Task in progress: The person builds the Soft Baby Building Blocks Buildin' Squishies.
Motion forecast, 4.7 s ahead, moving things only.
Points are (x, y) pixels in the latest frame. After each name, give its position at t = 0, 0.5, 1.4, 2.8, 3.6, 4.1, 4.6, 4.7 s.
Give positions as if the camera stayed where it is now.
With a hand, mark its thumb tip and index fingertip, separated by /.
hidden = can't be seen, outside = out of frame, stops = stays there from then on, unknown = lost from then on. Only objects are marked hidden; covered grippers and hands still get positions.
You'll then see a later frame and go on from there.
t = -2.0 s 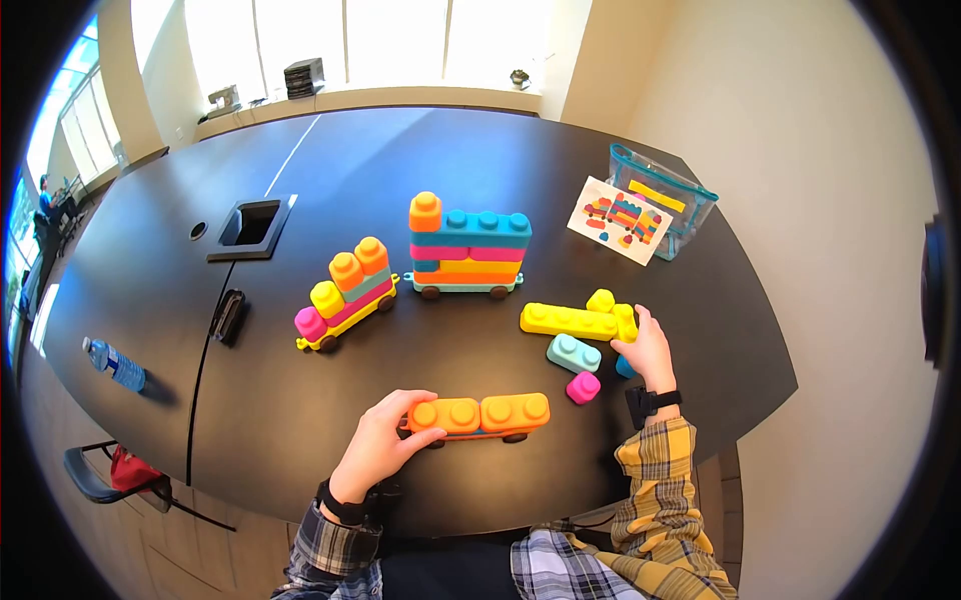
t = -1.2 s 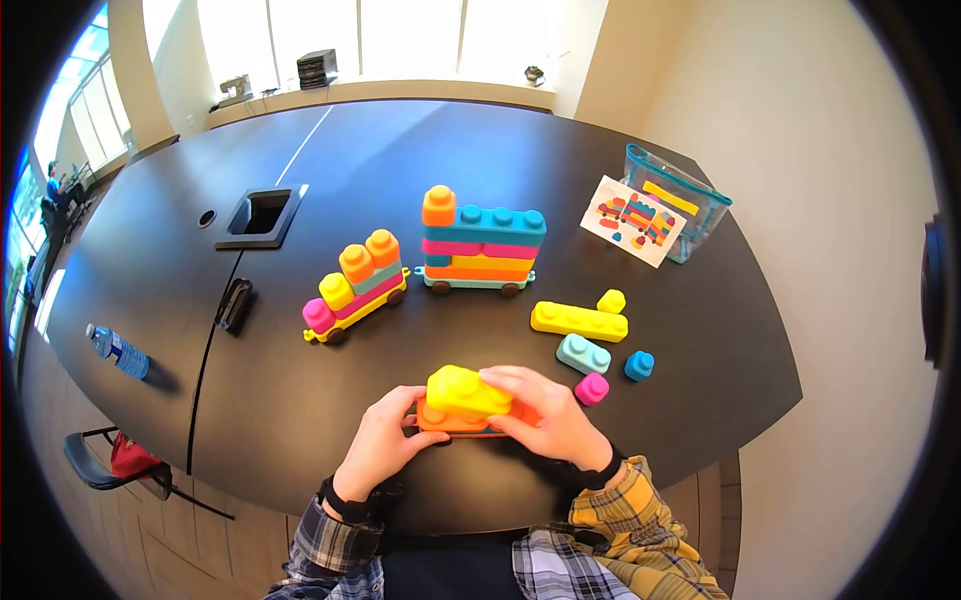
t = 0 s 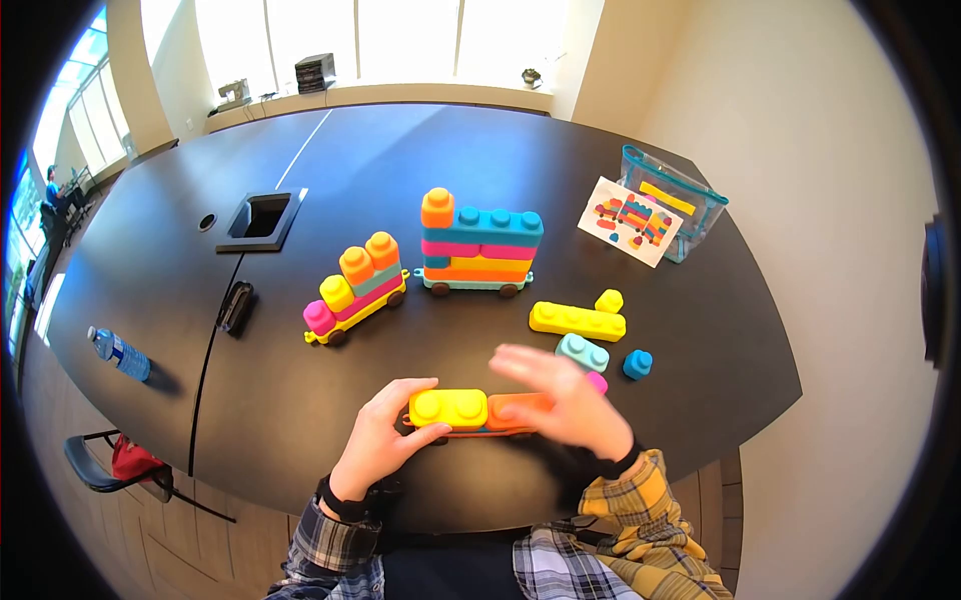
yellow single-stud block: (608, 301) (608, 300) (507, 402) stops
blue single-stud block: (638, 363) (638, 363) (638, 363) (636, 365) (544, 401) stops
right hand: (509, 404)/(501, 357) (605, 296)/(612, 276) (510, 422)/(502, 380) (634, 376)/(638, 346) (545, 424)/(543, 380) (537, 425)/(535, 384) stops

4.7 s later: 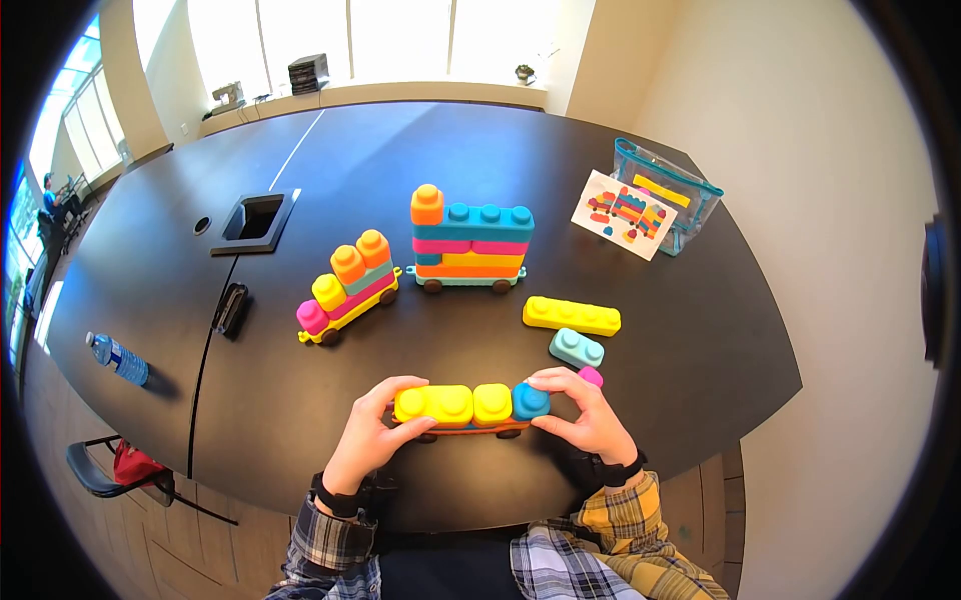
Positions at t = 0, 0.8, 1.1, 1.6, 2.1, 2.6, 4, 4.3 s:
yellow two-stud block: (434, 405) (431, 412) (432, 429) (432, 429) (432, 429) (432, 429) (433, 441) (431, 437)
yellow single-stud block: (493, 403) (491, 411) (488, 430) (488, 430) (488, 430) (488, 430) (486, 442) (483, 438)
blue single-stud block: (530, 400) (531, 408) (525, 426) (525, 426) (525, 426) (525, 426) (524, 437) (523, 437)
long yellow four-stud block: (572, 315) (572, 314) (558, 299) (471, 389) (475, 395) (474, 399) (473, 407) (471, 411)
light blue two-stud block: (577, 348) (577, 348) (577, 348) (577, 348) (577, 348) (577, 348) (487, 379) (480, 389)
left hand: (432, 417)/(423, 380) (433, 415)/(424, 378) (408, 403)/(395, 345) (407, 399)/(399, 354) (411, 405)/(406, 365) stops
right hand: (531, 422)/(527, 379) (607, 317)/(612, 301) (605, 314)/(611, 302) (531, 390)/(534, 363) (530, 397)/(536, 369) (526, 402)/(535, 372) (516, 387)/(516, 355) (498, 399)/(501, 368)

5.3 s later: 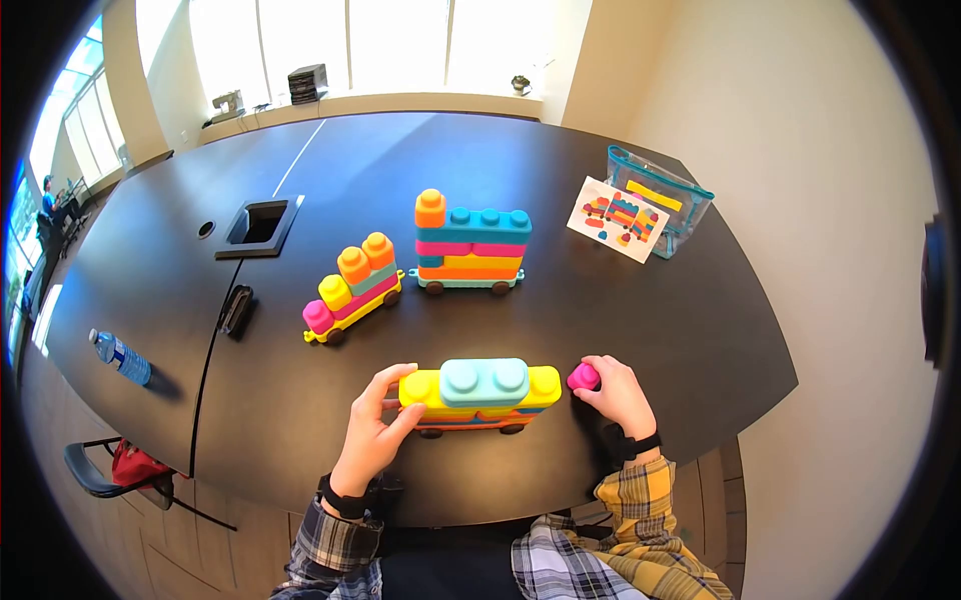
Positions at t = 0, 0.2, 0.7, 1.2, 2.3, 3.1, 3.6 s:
orange wheeled block train car: (473, 421) (473, 422) (472, 422) (473, 422) (579, 323) (572, 316) (572, 316)
yellow two-stud block: (444, 412) (445, 413) (443, 413) (445, 413) (568, 290) (562, 283) (562, 283)
yellow single-stud block: (494, 412) (494, 413) (493, 413) (493, 412) (596, 312) (594, 303) (594, 303)
blue single-stud block: (527, 411) (527, 411) (526, 413) (527, 410) (616, 329) (617, 317) (617, 317)
long yellow four-stud block: (480, 402) (481, 402) (477, 405) (479, 403) (589, 294) (588, 282) (588, 282)
light blue two-stud block: (483, 381) (484, 381) (484, 382) (485, 380) (604, 271) (605, 258) (605, 258)
pink single-stud block: (583, 376) (581, 357) (551, 366) (548, 376) (641, 303) (640, 288) (640, 288)
left hand: (422, 401)/(412, 361) (421, 401)/(412, 362) (420, 403)/(411, 362) (422, 401)/(413, 361) (537, 275)/(545, 247) (524, 329)/(529, 291) (196, 452)/(219, 459)
right hand: (578, 388)/(585, 358) (573, 375)/(580, 341) (555, 390)/(553, 341) (548, 400)/(542, 351) (602, 342)/(616, 319) (618, 343)/(640, 315) (741, 429)/(720, 432)

